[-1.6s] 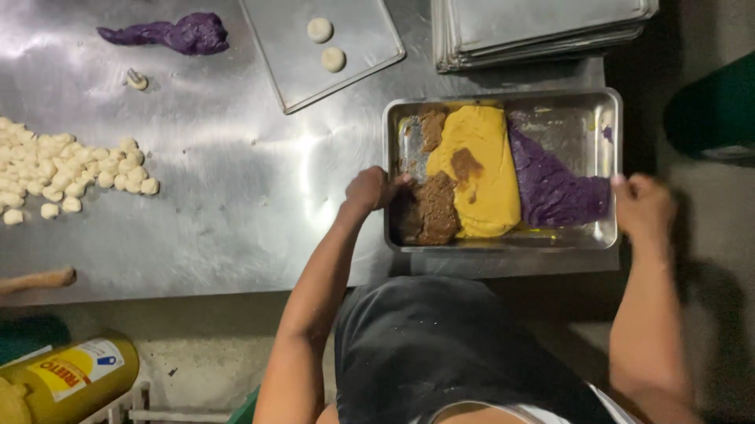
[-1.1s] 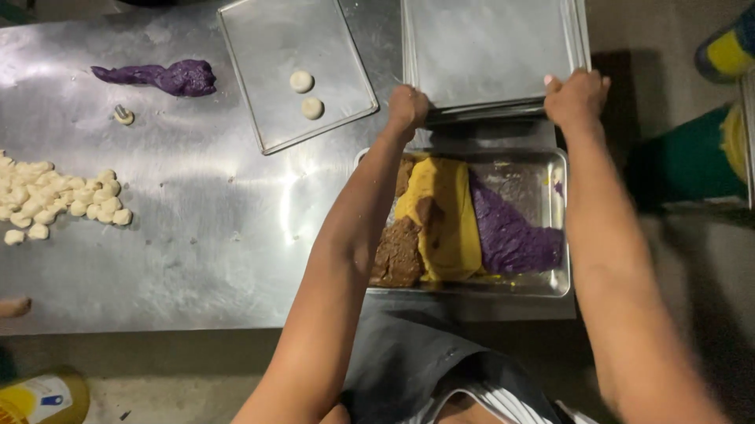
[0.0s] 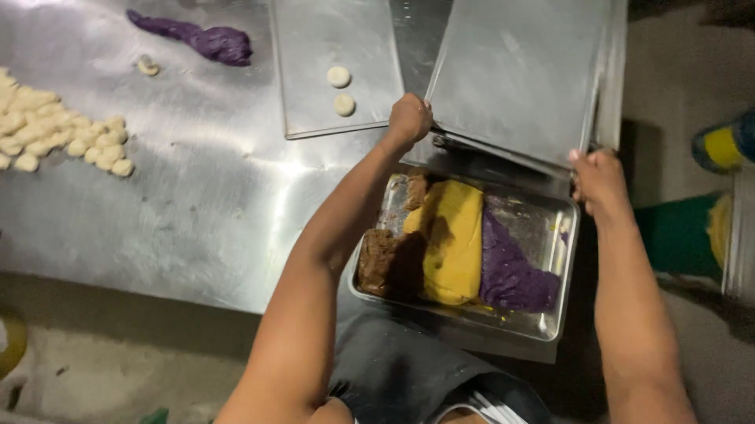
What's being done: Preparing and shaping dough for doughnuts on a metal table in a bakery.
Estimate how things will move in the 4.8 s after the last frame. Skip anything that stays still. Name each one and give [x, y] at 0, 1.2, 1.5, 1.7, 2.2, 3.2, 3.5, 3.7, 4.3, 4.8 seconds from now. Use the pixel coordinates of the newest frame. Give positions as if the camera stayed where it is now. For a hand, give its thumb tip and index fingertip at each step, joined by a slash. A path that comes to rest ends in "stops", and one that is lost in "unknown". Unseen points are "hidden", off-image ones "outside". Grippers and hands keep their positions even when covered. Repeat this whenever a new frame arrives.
small bunch of flat metal baking trays: [519, 73] [302, 273] [290, 253] [253, 220] [179, 265] stops
long rope of brown filling: [33, 234] [33, 234] [33, 234] [33, 234] [33, 234] [27, 231] [25, 229] [23, 229] outside outside
piece of white dough: hidden hidden hidden hidden [14, 172] [14, 172] [14, 172] [14, 172] outside outside
left hand: [429, 104]/[422, 112] [195, 349]/[197, 353] [185, 301]/[186, 304] [145, 281]/[152, 267] outside outside outside outside outside outside
right hand: [569, 154]/[578, 172] [335, 319]/[335, 304] [295, 309]/[296, 293] [256, 293]/[268, 283] outside [7, 216]/[11, 194] [3, 253]/[6, 230] [25, 252]/[17, 238] [7, 229]/[3, 215] outside

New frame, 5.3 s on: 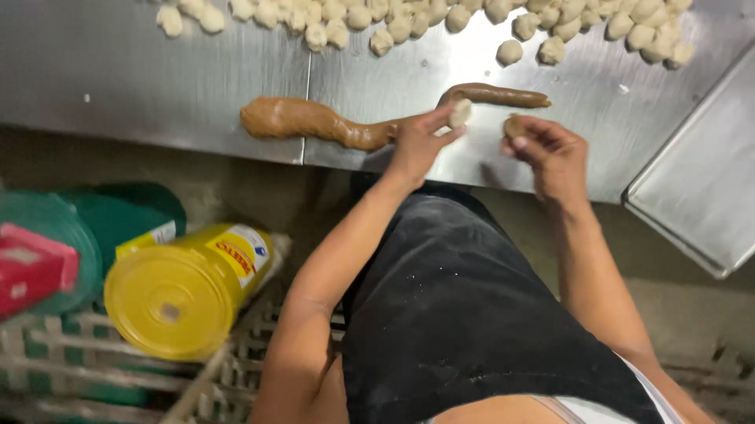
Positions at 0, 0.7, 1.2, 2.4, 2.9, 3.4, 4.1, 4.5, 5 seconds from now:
long rope of brown filling: [383, 133] [383, 133] [386, 127] [342, 112] stops
piece of white dough: [459, 113] [550, 130] [467, 135] [558, 110] [566, 122] [571, 121] [561, 120] [564, 114] [497, 102]
small lump of brown filling: [513, 126] [568, 132] [485, 136] hidden [579, 116] [579, 115] [578, 114] [577, 110] hidden
left hand: [463, 128]/[462, 106] [558, 132]/[560, 117] [483, 146]/[476, 124] [569, 105]/[560, 97] [573, 119]/[571, 109] [574, 120]/[574, 113] [570, 123]/[568, 108] [568, 117]/[573, 106] [474, 126]/[481, 100]
right hand: [517, 139]/[518, 121] [585, 130]/[583, 112] [563, 85]/[568, 82] [578, 111]/[583, 105] [585, 118]/[585, 103] [582, 119]/[586, 114] [590, 119]/[594, 108] [585, 120]/[590, 110] [509, 53]/[538, 28]

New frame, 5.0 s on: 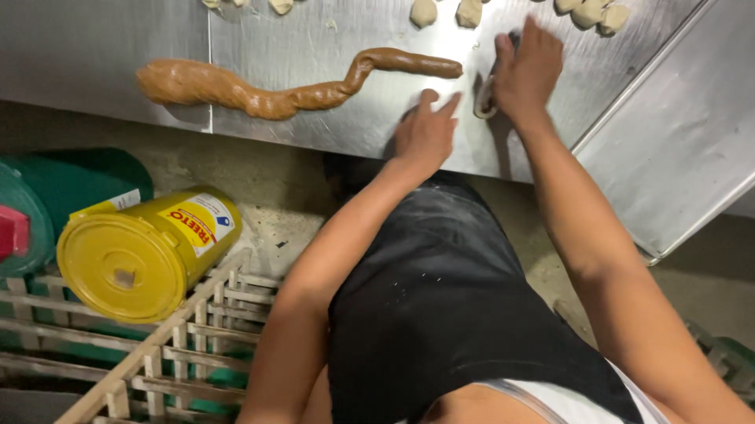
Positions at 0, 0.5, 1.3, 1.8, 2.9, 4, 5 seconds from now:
piece of white dough: [485, 99] [490, 100] [498, 101] [506, 103] [504, 99] [600, 130] [706, 23]
left hand: [454, 124]/[462, 96] [370, 154]/[368, 147] [488, 80]/[497, 65] [500, 94]/[505, 80] [414, 110]/[402, 96] [326, 159]/[319, 156] [362, 190]/[353, 188]
right hand: [496, 46]/[529, 20] [505, 64]/[537, 21] [507, 90]/[521, 74] [511, 97]/[519, 84] [479, 127]/[523, 89] [610, 131]/[605, 117] [641, 59]/[664, 37]

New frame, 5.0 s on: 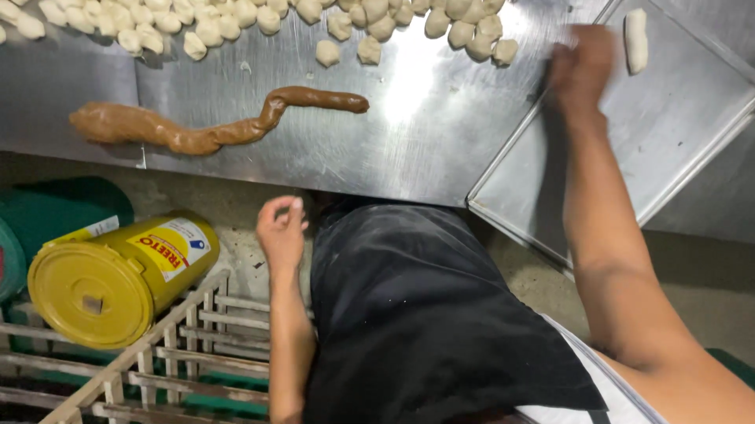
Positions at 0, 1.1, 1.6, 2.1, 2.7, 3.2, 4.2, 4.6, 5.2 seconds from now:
long rope of brown filling: [224, 134] [171, 160] [156, 129] stops
piece of white dough: hidden [214, 193] [298, 123] [352, 124] [343, 122] [361, 120] [357, 127] [356, 118] [361, 133]
small lump of brown filling: hidden hidden [312, 123] [354, 120] hidden hidden hidden hidden hidden
left hand: [296, 203]/[290, 201] [211, 196]/[212, 184] [302, 139]/[301, 117] [356, 121]/[349, 116] [326, 143]/[342, 130] [282, 158]/[278, 146] [352, 121]/[350, 107] [353, 126]/[347, 109] [318, 142]/[305, 126]
right hand: [565, 49]/[578, 24] [310, 111]/[306, 102] [316, 136]/[315, 114] [356, 120]/[355, 112] [347, 110]/[349, 109] [334, 77]/[358, 32] [360, 122]/[360, 111] [358, 127]/[358, 113] [363, 160]/[364, 128]

